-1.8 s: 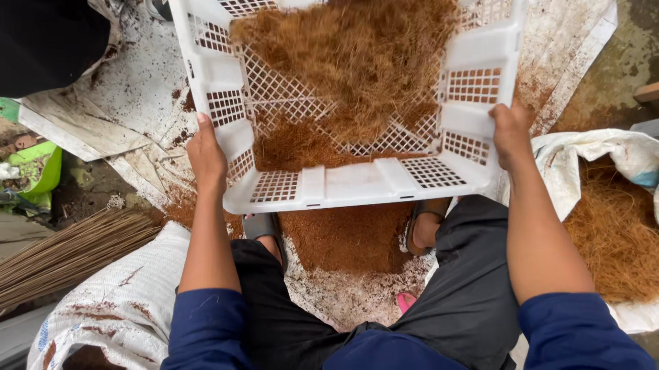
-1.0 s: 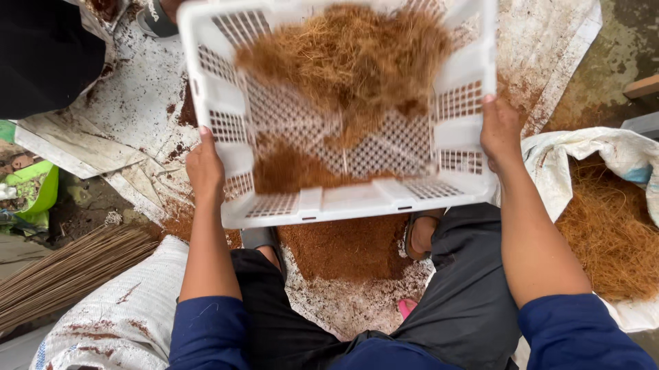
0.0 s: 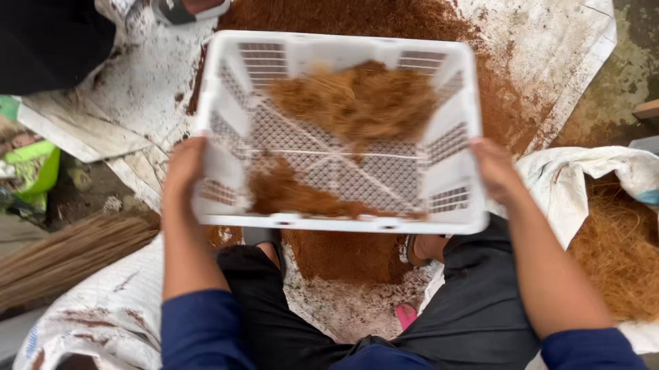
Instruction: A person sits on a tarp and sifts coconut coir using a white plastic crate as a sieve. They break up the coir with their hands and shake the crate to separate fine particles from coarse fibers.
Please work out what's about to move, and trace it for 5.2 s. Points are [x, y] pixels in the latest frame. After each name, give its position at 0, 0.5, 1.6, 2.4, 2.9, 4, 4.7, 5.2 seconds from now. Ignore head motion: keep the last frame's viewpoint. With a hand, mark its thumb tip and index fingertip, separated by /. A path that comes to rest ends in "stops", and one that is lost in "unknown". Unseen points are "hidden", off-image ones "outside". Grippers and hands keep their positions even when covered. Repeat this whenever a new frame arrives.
white plastic crate: [338, 139] [348, 139] [348, 97] [345, 110] [347, 115] [345, 84] [331, 85] [340, 113]
clump of brown coir fibers: [352, 101] [343, 113] [347, 50] [344, 69] [343, 82] [339, 40] [321, 35] [328, 70]
left hand: [200, 139]/[205, 146] [206, 144]/[220, 166] [199, 123]/[214, 156] [196, 117]/[219, 151] [203, 121]/[217, 155] [182, 112]/[206, 151] [166, 120]/[193, 153] [188, 123]/[214, 153]
right hand: [473, 142]/[466, 143] [490, 123]/[477, 126] [512, 102]/[497, 121] [498, 101]/[482, 123] [496, 105]/[482, 122] [509, 96]/[495, 115] [496, 86]/[475, 105] [485, 96]/[471, 111]

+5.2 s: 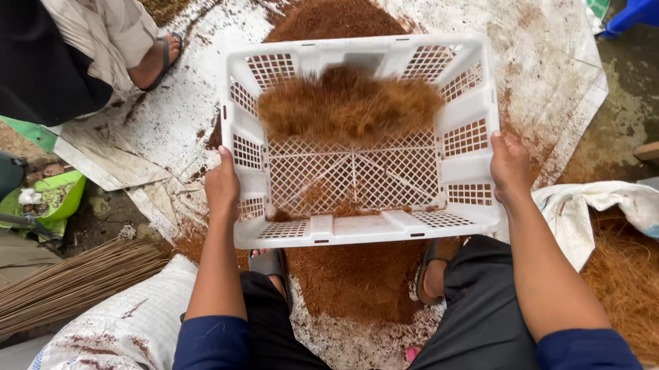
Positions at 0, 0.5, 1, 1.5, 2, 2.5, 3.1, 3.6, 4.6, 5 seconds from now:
white plastic crate: [358, 144] [360, 118] [366, 139] [367, 141] [365, 138] [361, 129] [364, 139] [363, 113] [370, 140] [371, 143]
clump of brown coir fibers: [348, 106] [353, 72] [355, 109] [356, 112] [357, 97] [353, 109] [356, 112] [356, 73] [356, 112] [361, 109]
left hand: [220, 149]/[240, 178] [213, 140]/[232, 176] [231, 140]/[244, 171] [231, 143]/[243, 175] [232, 142]/[242, 174] [224, 145]/[239, 178] [229, 146]/[247, 177] [224, 135]/[239, 174] [233, 144]/[252, 175] [235, 147]/[256, 177]
right hand: [495, 131]/[483, 144] [523, 127]/[504, 140] [504, 126]/[488, 142] [508, 126]/[491, 142] [502, 126]/[489, 142] [510, 127]/[500, 148] [508, 126]/[491, 149] [525, 122]/[507, 141] [486, 138]/[490, 146] [491, 140]/[492, 146]

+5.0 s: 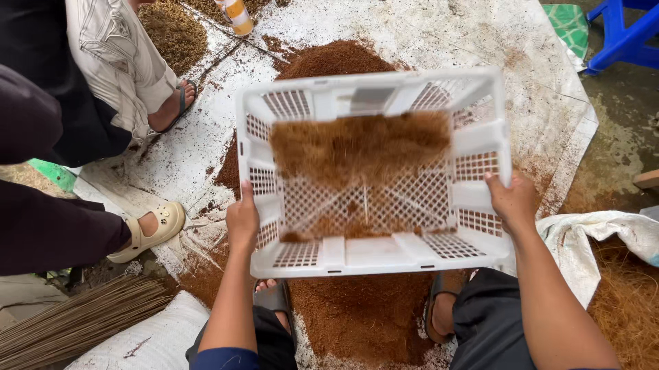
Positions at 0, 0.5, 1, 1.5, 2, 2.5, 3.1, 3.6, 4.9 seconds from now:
white plastic crate: [371, 177] [362, 179] [369, 166] [366, 182] [371, 152] [362, 193] [357, 245] [353, 241] [344, 235]
clump of brown coir fibers: [360, 146] [360, 141] [363, 136] [364, 145] [364, 117] [360, 127] [351, 213] [344, 227] [341, 244]
left hand: [243, 183]/[262, 211] [238, 185]/[252, 213] [237, 185]/[257, 211] [243, 186]/[257, 213] [233, 182]/[249, 211] [243, 195]/[256, 215] [272, 264]/[266, 280] [273, 256]/[263, 271] [302, 225]/[288, 233]
right hand: [485, 172]/[487, 178] [477, 178]/[485, 185] [499, 175]/[506, 181] [483, 182]/[489, 190] [502, 171]/[508, 181] [468, 191]/[474, 193] [427, 216]/[432, 199] [362, 239]/[371, 239] [365, 264]/[389, 248]

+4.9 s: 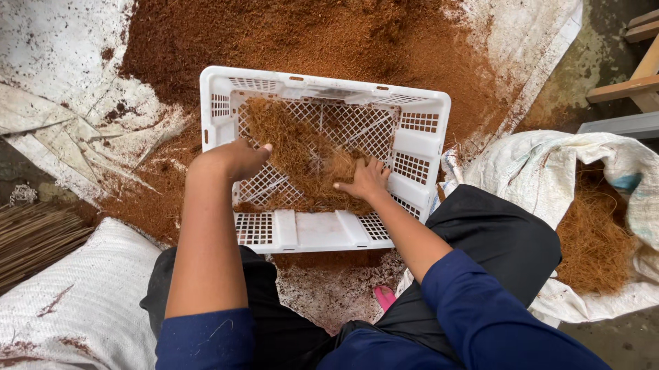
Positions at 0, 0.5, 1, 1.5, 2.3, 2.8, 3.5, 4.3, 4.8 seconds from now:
white plastic crate: [321, 159] [321, 156] [324, 162] [331, 148] [383, 118] [360, 54] [372, 74] [386, 54] [380, 76]
clump of brown coir fibers: [309, 164] [304, 162] [319, 170] [347, 165] [331, 144] [316, 28] outside [375, 19] [379, 23]
left hand: [268, 149]/[246, 156] [268, 144]/[246, 153] [227, 166]/[198, 166] [201, 181]/[201, 187] [198, 142]/[201, 161] [157, 111]/[186, 156] [177, 110]/[194, 155] [171, 101]/[200, 144] [187, 103]/[202, 146]
right hand: [334, 185]/[359, 166] [337, 150]/[344, 161] [371, 157]/[381, 138] [430, 149]/[441, 154] [496, 124]/[504, 112] [530, 87]/[510, 86] [522, 87]/[508, 93] [561, 82]/[541, 87] [535, 85]/[519, 89]

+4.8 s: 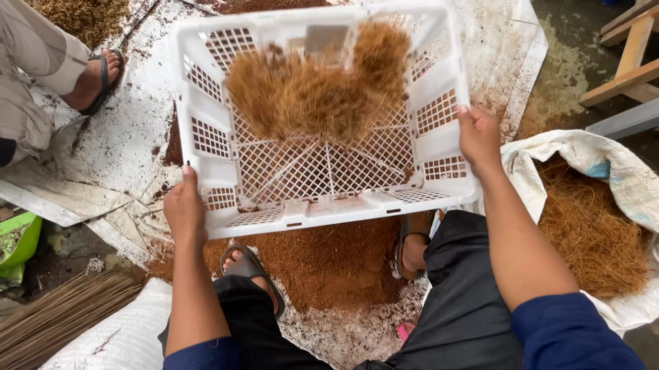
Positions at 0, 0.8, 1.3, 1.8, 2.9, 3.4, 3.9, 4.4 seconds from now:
white plastic crate: [324, 125] [316, 111] [322, 128] [318, 113] [327, 189] stops
clump of brown coir fibers: [317, 90] [318, 77] [327, 84] [324, 77] [330, 168] [323, 160] [344, 162] [373, 185]
left hand: [187, 169]/[199, 197] [176, 160]/[198, 194] [191, 170]/[210, 192] [176, 165]/[197, 194] [252, 227]/[239, 245] [263, 226]/[247, 243] [267, 222]/[248, 233] [263, 221]/[246, 231]
right hand: [466, 106]/[455, 112] [474, 101]/[462, 109] [460, 110]/[449, 116] [477, 104]/[465, 103] [356, 159]/[384, 157] [282, 156]/[334, 148] [334, 160]/[348, 156] [374, 178]/[397, 171]

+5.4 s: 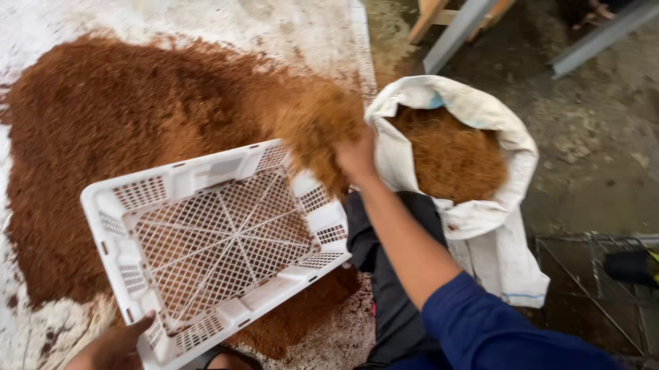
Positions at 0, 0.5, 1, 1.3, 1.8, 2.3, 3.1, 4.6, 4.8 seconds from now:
white plastic crate: [221, 249] [227, 249] [232, 249] [235, 249] [225, 252] [204, 327] stops
clump of brown coir fibers: [319, 128] [466, 136] [448, 163] hidden hidden hidden hidden hidden hidden
right hand: [328, 130]/[337, 107] [427, 151]/[454, 116] [417, 152]/[419, 139] [413, 143]/[410, 128] [283, 209]/[287, 212] outside outside outside outside

